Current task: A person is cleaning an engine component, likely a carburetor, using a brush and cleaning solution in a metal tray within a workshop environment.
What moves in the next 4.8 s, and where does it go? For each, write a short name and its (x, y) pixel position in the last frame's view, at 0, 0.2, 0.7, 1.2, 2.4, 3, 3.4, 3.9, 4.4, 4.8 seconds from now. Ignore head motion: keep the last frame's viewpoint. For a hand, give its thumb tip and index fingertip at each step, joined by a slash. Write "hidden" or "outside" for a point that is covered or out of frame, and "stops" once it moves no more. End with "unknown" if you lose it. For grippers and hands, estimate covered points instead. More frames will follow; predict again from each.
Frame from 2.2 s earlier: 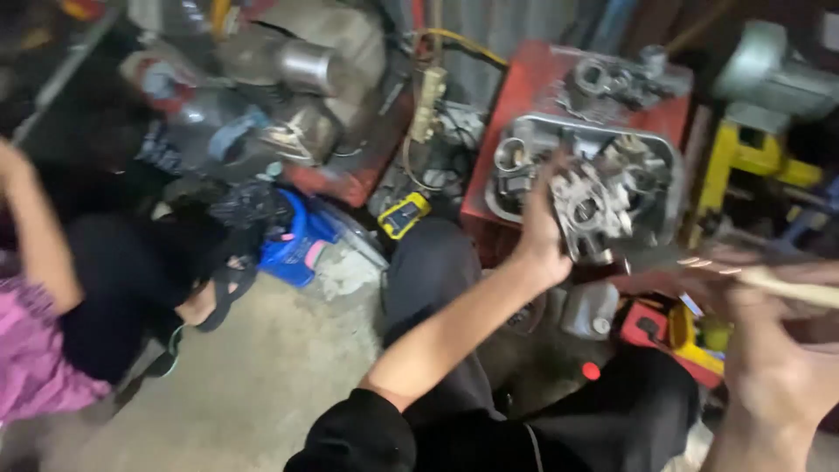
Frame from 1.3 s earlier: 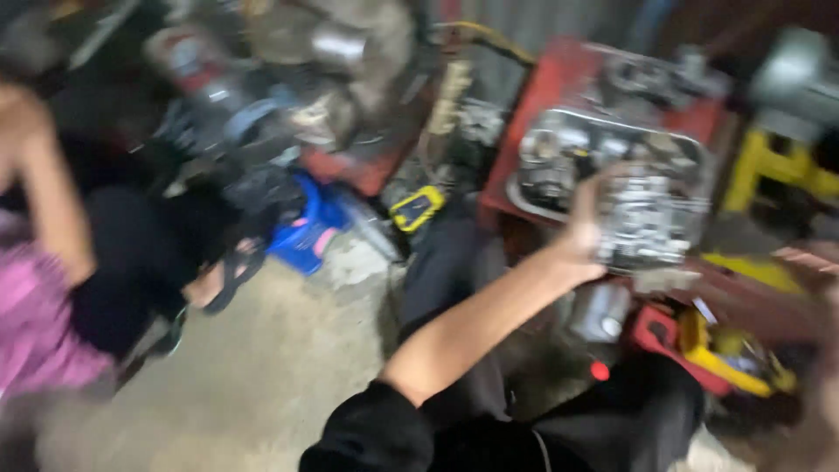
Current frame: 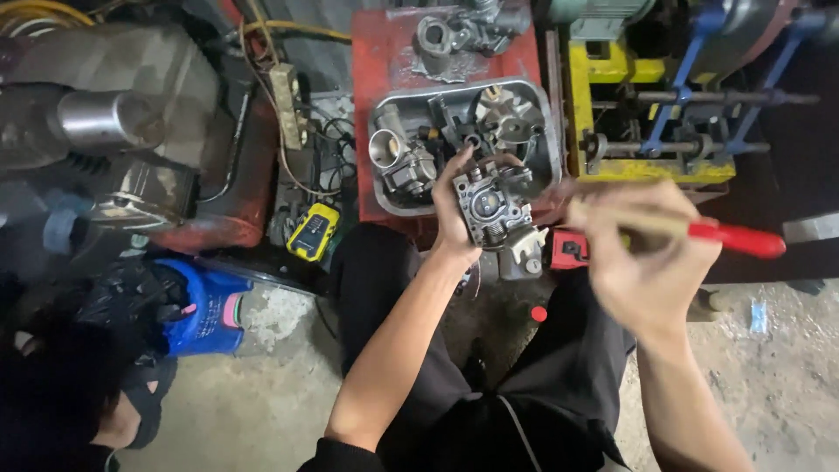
gray metal carburetor body: (496, 206) (499, 206) (494, 207) (499, 214) (495, 215) (497, 222) (500, 227) (504, 225) (497, 222) (497, 224)
paintbrush with red-tipped wooden handle: (642, 222) (605, 193) (623, 246) (600, 213) (594, 270) (605, 250) (657, 215) (606, 215) (595, 221) (606, 210)
left hand: (461, 153)/(512, 159) (463, 154)/(513, 162) (459, 153)/(514, 161) (462, 159)/(509, 165) (483, 196)/(494, 157) (471, 175)/(501, 166) (461, 164)/(522, 176) (464, 161)/(525, 179) (458, 163)/(517, 175) (457, 164)/(516, 177)
right hand: (579, 219)/(576, 218) (568, 203)/(563, 198) (553, 232)/(550, 240) (570, 216)/(566, 205) (558, 262)/(548, 258) (558, 247)/(559, 234) (597, 216)/(631, 196) (551, 225)/(571, 209) (539, 232)/(554, 218) (549, 228)/(562, 214)

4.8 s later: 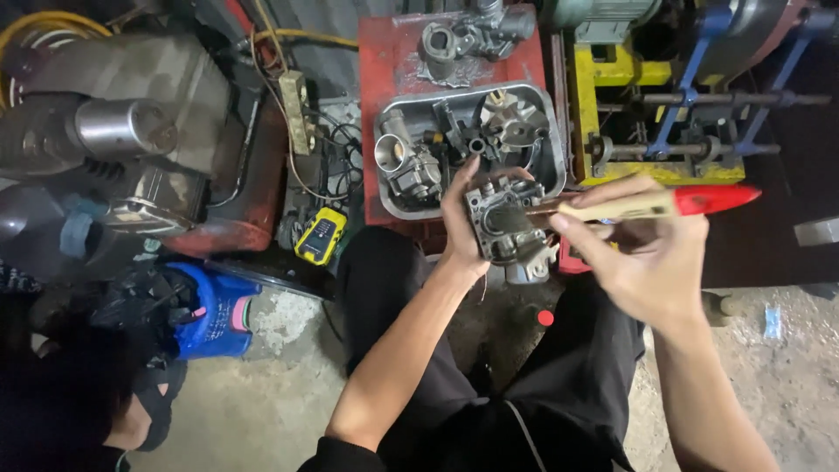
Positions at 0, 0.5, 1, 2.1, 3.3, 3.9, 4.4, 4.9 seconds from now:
paintbrush with red-tipped wooden handle: (619, 208) (632, 180) (631, 212) (631, 217) (623, 249) (589, 287) (611, 288) (694, 325)
left hand: (469, 161)/(527, 175) (465, 158)/(519, 168) (462, 154)/(525, 168) (457, 156)/(523, 167) (498, 194)/(516, 185) (476, 185)/(530, 180) (467, 185)/(527, 178) (486, 210)/(532, 179)
right hand: (561, 226)/(574, 212) (568, 183)/(591, 173) (566, 201)/(587, 185) (578, 226)/(596, 210) (574, 261)/(570, 254) (562, 297)/(548, 283) (580, 280)/(563, 276) (658, 321)/(669, 330)

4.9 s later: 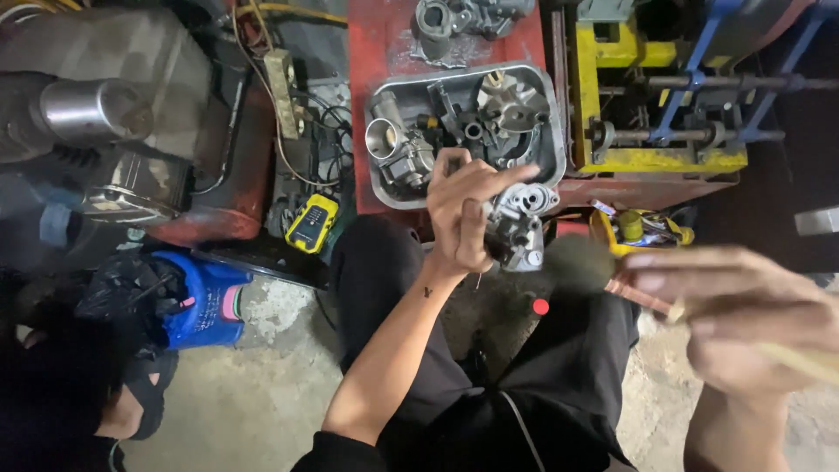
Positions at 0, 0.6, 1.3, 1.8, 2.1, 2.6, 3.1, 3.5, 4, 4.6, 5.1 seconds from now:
gray metal carburetor body: (513, 220) (508, 220) (506, 227) (513, 224) (512, 221) (513, 224) (510, 223) (508, 224) (499, 214) (492, 199) (492, 203)
paintbrush with red-tipped wooden handle: (701, 324) (698, 248) (675, 288) (636, 265) (630, 293) (699, 239) (627, 316) (648, 280) (698, 265) (636, 224) (611, 289)
left hand: (484, 202)/(533, 168) (483, 246)/(510, 171) (482, 236)/(516, 149) (491, 240)/(523, 151) (486, 231)/(518, 145) (482, 233)/(516, 154) (487, 233)/(504, 200) (493, 241)/(498, 188) (448, 224)/(497, 173) (404, 168)/(465, 142) (435, 151)/(491, 150)
right hand: (664, 319)/(674, 328) (646, 262)/(658, 208) (595, 274)/(599, 279) (583, 262)/(582, 257) (662, 338)/(566, 283) (692, 246)/(632, 239) (591, 265)/(572, 232) (619, 281)/(585, 270) (677, 242)/(637, 262) (580, 218)/(573, 210) (556, 277)/(547, 276)

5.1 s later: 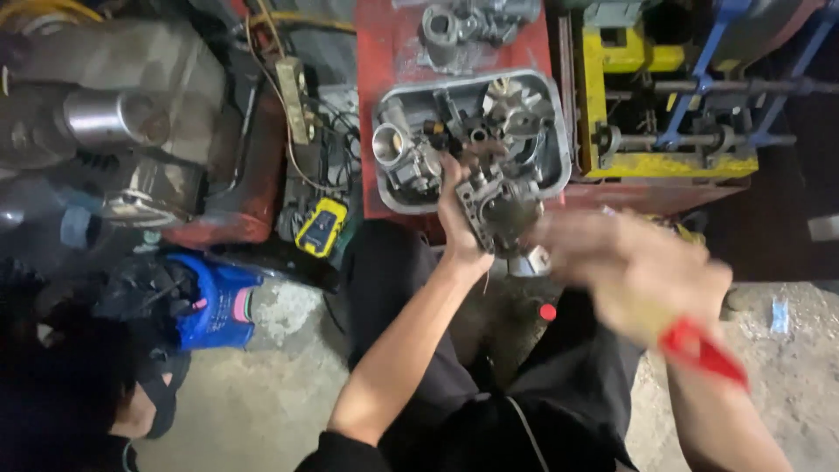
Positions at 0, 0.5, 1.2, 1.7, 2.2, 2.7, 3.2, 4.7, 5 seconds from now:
gray metal carburetor body: (498, 210) (497, 216) (517, 232) (518, 228) (514, 226) (516, 228) (507, 226) (520, 235) (518, 233)
paintbrush with red-tipped wooden handle: (616, 295) (575, 272) (596, 272) (588, 275) (611, 273) (629, 247) (587, 259) (606, 280) (620, 288)
left hand: (443, 159)/(497, 158) (450, 156)/(505, 167) (478, 153)/(544, 186) (481, 150)/(543, 183) (473, 148)/(540, 185) (482, 155)/(540, 183) (469, 152)/(526, 174) (482, 154)/(546, 197) (483, 151)/(547, 188)
right hand: (561, 283)/(551, 282) (539, 289)/(529, 273) (551, 275)/(546, 267) (558, 282)/(548, 273) (594, 281)/(555, 269) (572, 255)/(568, 247) (581, 278)/(562, 257) (578, 289)/(572, 283) (568, 293)/(567, 280)

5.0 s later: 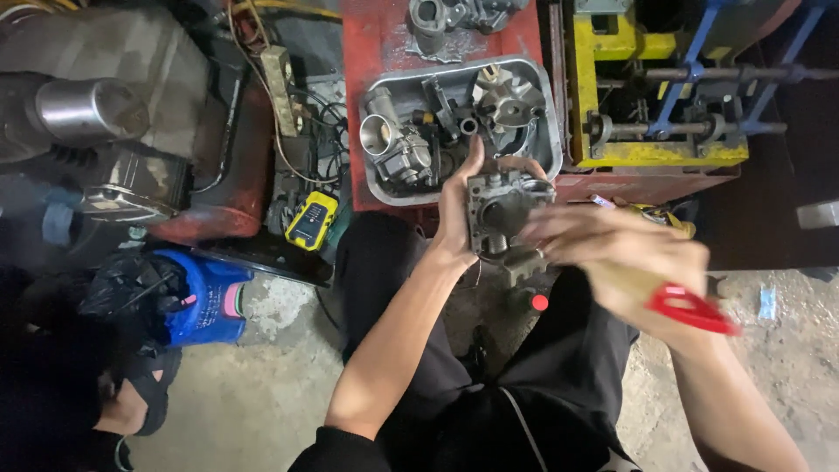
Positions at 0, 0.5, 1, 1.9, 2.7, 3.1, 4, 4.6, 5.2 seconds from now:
paintbrush with red-tipped wooden handle: (610, 271) (591, 282) (669, 226) (663, 230) (648, 169) (661, 165) (633, 134) (630, 156) (637, 175)
left hand: (470, 136)/(535, 172) (464, 133)/(535, 173) (457, 133)/(530, 170) (464, 140)/(532, 176) (476, 150)/(525, 166) (491, 155)/(527, 175) (496, 164)/(528, 174) (487, 166)/(515, 184) (472, 154)/(507, 166)
right hand: (558, 278)/(556, 265) (551, 289)/(547, 275) (597, 229)/(639, 199) (595, 235)/(629, 207) (590, 154)/(594, 147) (561, 184)/(572, 192) (570, 150)/(578, 149) (568, 163)/(575, 154) (588, 178)/(589, 173)

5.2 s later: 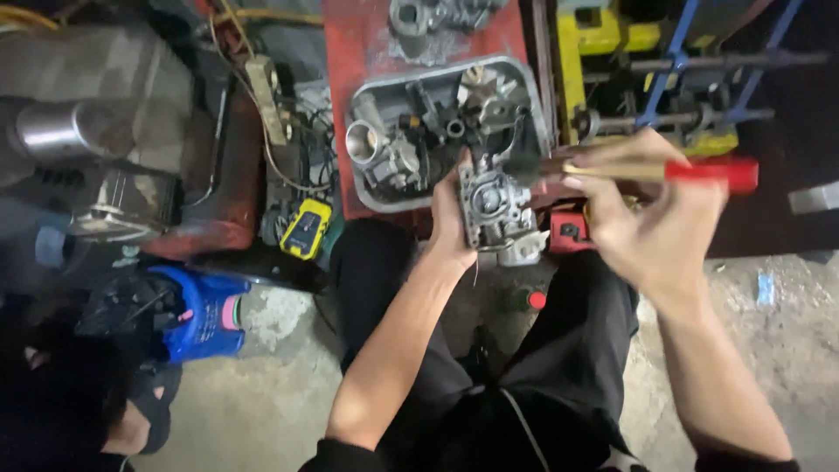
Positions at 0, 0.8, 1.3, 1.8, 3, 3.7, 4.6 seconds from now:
gray metal carburetor body: (499, 207) (486, 208) (477, 205) (478, 214) (454, 43) hidden hidden
paintbrush with red-tipped wooden handle: (629, 170) (615, 245) (608, 187) (578, 275) (647, 269) (622, 307) (571, 266)
left hand: (465, 153)/(501, 164) (447, 141)/(503, 156) (438, 142)/(493, 153) (424, 145)/(498, 168) (462, 24)/(480, 56) unknown
right hand: (580, 175)/(581, 169) (573, 227)/(566, 227) (567, 192)/(568, 187) (557, 265)/(546, 274) (605, 271)/(616, 261) (587, 317)/(593, 304) (543, 281)/(546, 270)

